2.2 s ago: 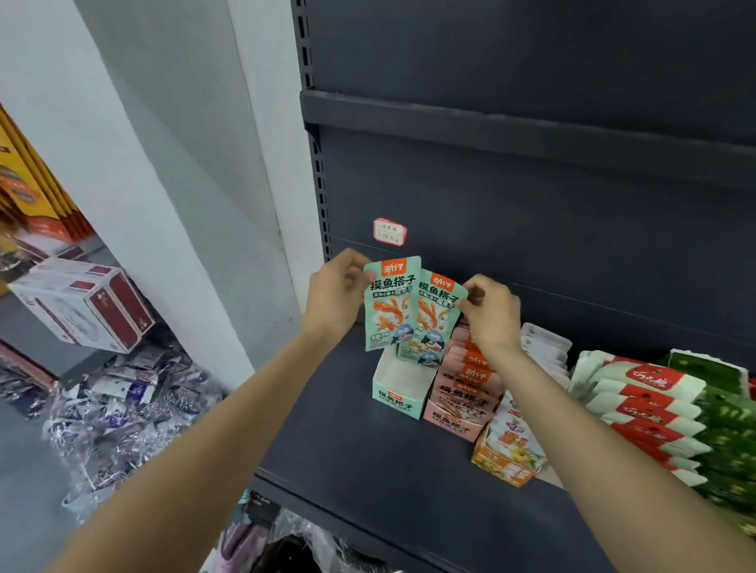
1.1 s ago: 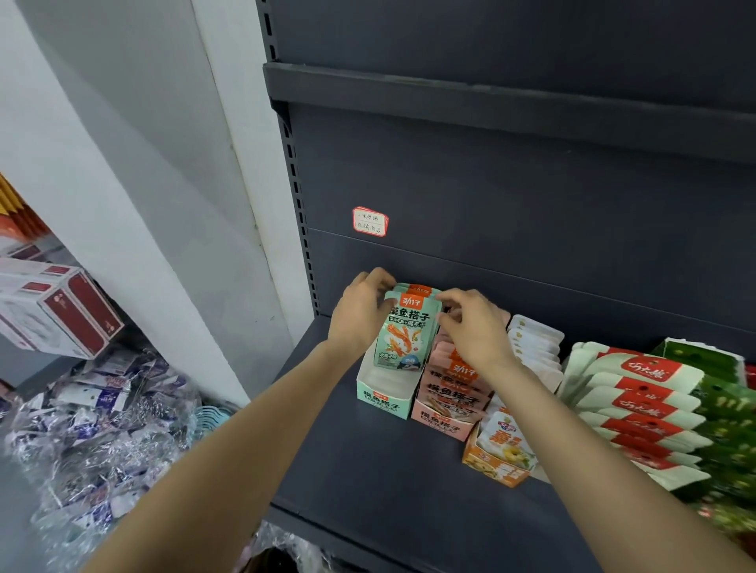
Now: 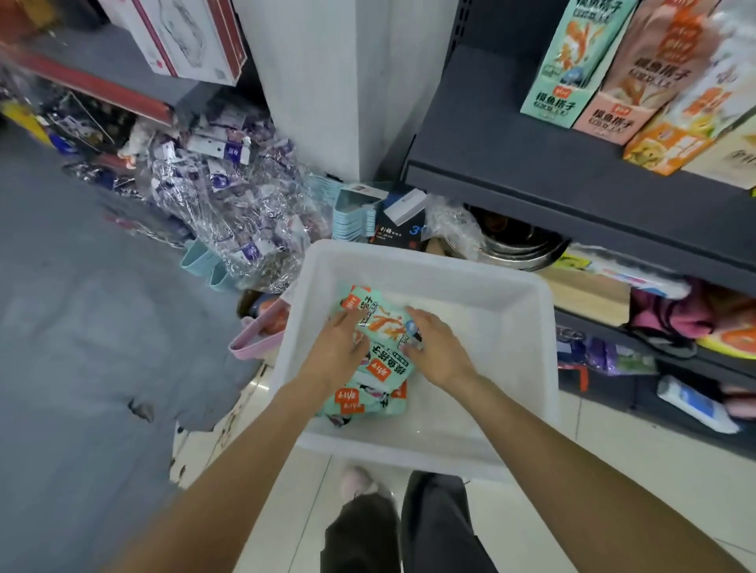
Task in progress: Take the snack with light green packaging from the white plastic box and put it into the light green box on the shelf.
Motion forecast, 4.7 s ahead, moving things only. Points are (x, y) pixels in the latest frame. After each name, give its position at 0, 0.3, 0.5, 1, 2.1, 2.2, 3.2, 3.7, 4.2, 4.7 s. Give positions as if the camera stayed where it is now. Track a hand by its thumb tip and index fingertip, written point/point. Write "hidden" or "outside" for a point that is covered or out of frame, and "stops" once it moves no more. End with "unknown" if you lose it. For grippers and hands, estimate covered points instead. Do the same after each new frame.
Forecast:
light green snack packet: (357, 310) (353, 323) (359, 327) (370, 328) (379, 280) (390, 252) outside outside outside (577, 47)
light green snack packet: (385, 320) (401, 324) (421, 331) (432, 345) (447, 295) (457, 272) outside outside (619, 13) hidden
left hand: (365, 337)/(366, 307) (373, 373)/(362, 322) (371, 366)/(364, 329) (385, 349)/(372, 324) (359, 270)/(361, 242) (364, 244)/(373, 214) outside outside outside outside
right hand: (400, 341)/(407, 305) (416, 358)/(427, 327) (436, 352)/(446, 331) (438, 347)/(453, 333) (467, 285)/(467, 259) (485, 265)/(491, 206) outside outside outside outside

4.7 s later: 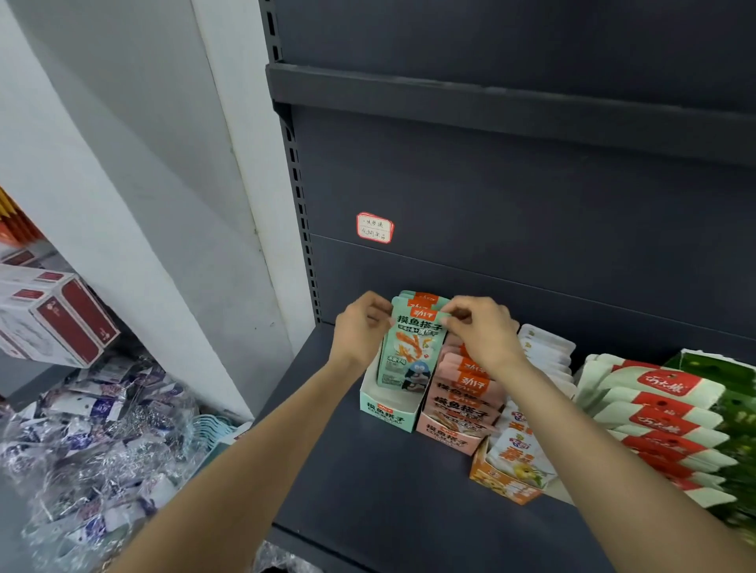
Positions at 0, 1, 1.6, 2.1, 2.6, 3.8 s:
light green snack packet: outside outside outside outside outside (297, 523)
left hand: (393, 316)/(391, 311) (211, 538)/(219, 525) outside outside outside outside/(161, 530)
right hand: (440, 315)/(436, 311) (271, 572)/(260, 548) outside outside outside outside

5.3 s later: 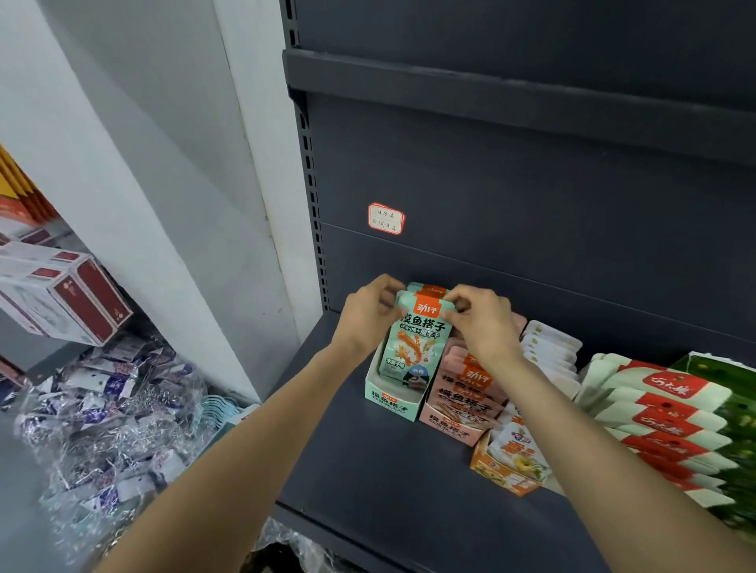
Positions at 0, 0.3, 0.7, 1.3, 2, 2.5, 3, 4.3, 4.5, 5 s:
light green snack packet: (417, 339) (409, 353) (409, 355) (414, 350) (414, 350) (414, 350) (414, 350) hidden hidden hidden
light green snack packet: outside outside outside outside outside outside outside (434, 325) (442, 311) (421, 340)
light green snack packet: outside outside outside outside outside outside outside (377, 362) (399, 374) hidden
left hand: (404, 305)/(402, 289) (404, 311)/(407, 303) (397, 310)/(398, 300) outside outside outside outside (385, 297)/(393, 298) (394, 304)/(403, 304) (386, 315)/(402, 321)
right hand: (444, 307)/(441, 299) (443, 316)/(438, 305) (435, 320)/(429, 304) outside outside outside outside (486, 294)/(475, 288) (483, 279)/(471, 273) (445, 300)/(439, 290)

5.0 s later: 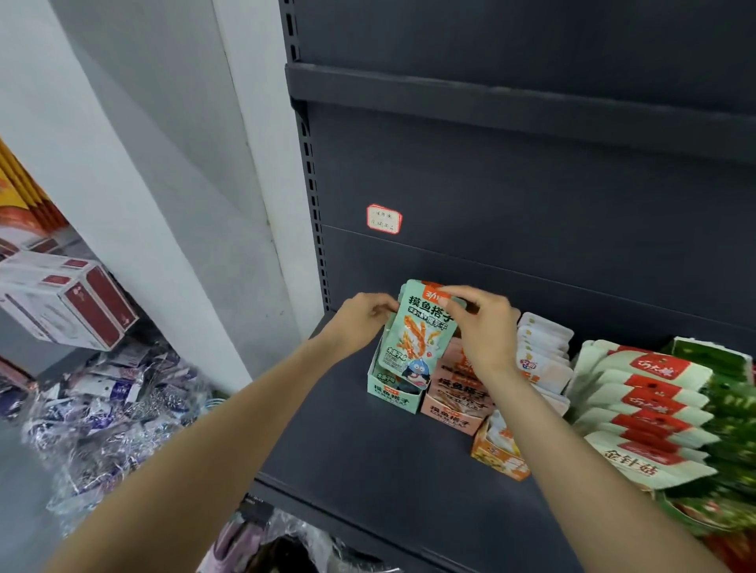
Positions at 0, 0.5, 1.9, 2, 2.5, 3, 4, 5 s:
light green snack packet: (421, 334) (409, 349) stops
light green snack packet: hidden hidden outside outside outside outside outside (314, 537)
left hand: (387, 311)/(402, 316) (388, 301)/(397, 312) outside outside outside outside outside (276, 537)/(299, 462)
right hand: (443, 295)/(437, 285) (433, 316)/(425, 304) outside outside outside outside outside (336, 551)/(318, 496)

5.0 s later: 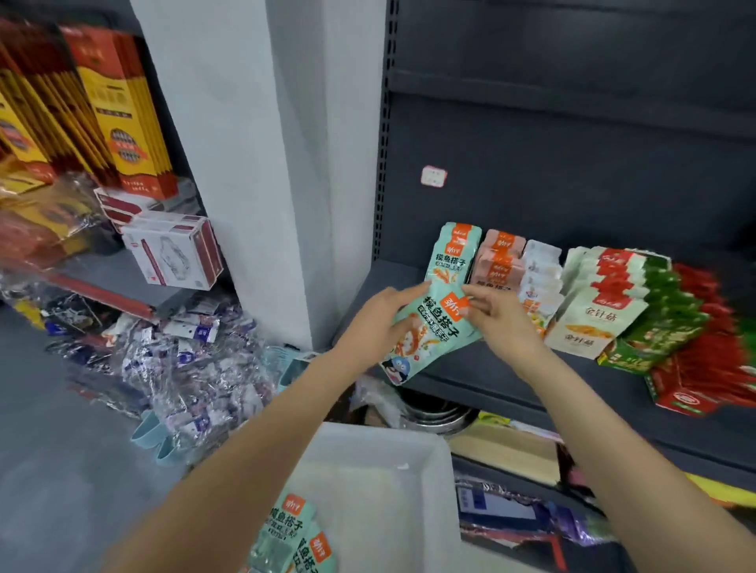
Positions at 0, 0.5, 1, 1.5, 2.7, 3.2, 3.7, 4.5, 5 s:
light green snack packet: (430, 331) (457, 254) (452, 262) (451, 265) stops
light green snack packet: (312, 553) (312, 553) (312, 553) (312, 553) (312, 553) (312, 553) (312, 553) (351, 510) (336, 498)
light green snack packet: (279, 532) (279, 532) (279, 532) (279, 532) (279, 532) (279, 532) (279, 524) (287, 521) (305, 492)
left hand: (418, 317)/(429, 277) (456, 239)/(452, 235) (452, 248)/(447, 235) (451, 256)/(445, 247) (424, 274)/(421, 268) (284, 527)/(283, 488) (285, 569)/(284, 515) (279, 555)/(282, 497) (288, 497)/(298, 477)
right hand: (459, 306)/(446, 284) (485, 221)/(479, 215) (481, 227)/(472, 221) (480, 227)/(470, 222) (439, 277)/(428, 269) (327, 521)/(328, 486) (326, 564)/(334, 518) (380, 498)/(384, 491) (366, 484)/(362, 476)

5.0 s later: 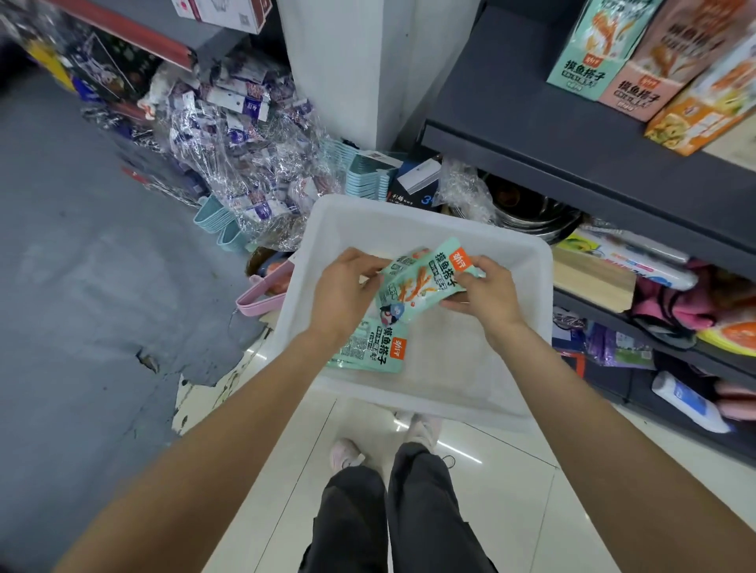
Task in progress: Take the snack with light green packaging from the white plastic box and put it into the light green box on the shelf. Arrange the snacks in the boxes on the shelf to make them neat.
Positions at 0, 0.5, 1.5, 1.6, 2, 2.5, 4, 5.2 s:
light green snack packet: (423, 284) (467, 191) outside outside (621, 18) (603, 29) stops
light green snack packet: (398, 269) (436, 198) hidden hidden hidden hidden hidden hidden
light green snack packets, small stack: (369, 346) (369, 346) hidden hidden hidden hidden (350, 313) (370, 254)
left hand: (376, 274)/(386, 257) (438, 232)/(450, 214) outside outside outside outside (296, 311)/(291, 271) (355, 254)/(368, 243)
right hand: (459, 274)/(455, 267) (494, 181)/(482, 182) outside outside outside outside (361, 337)/(389, 292) (407, 223)/(403, 232)

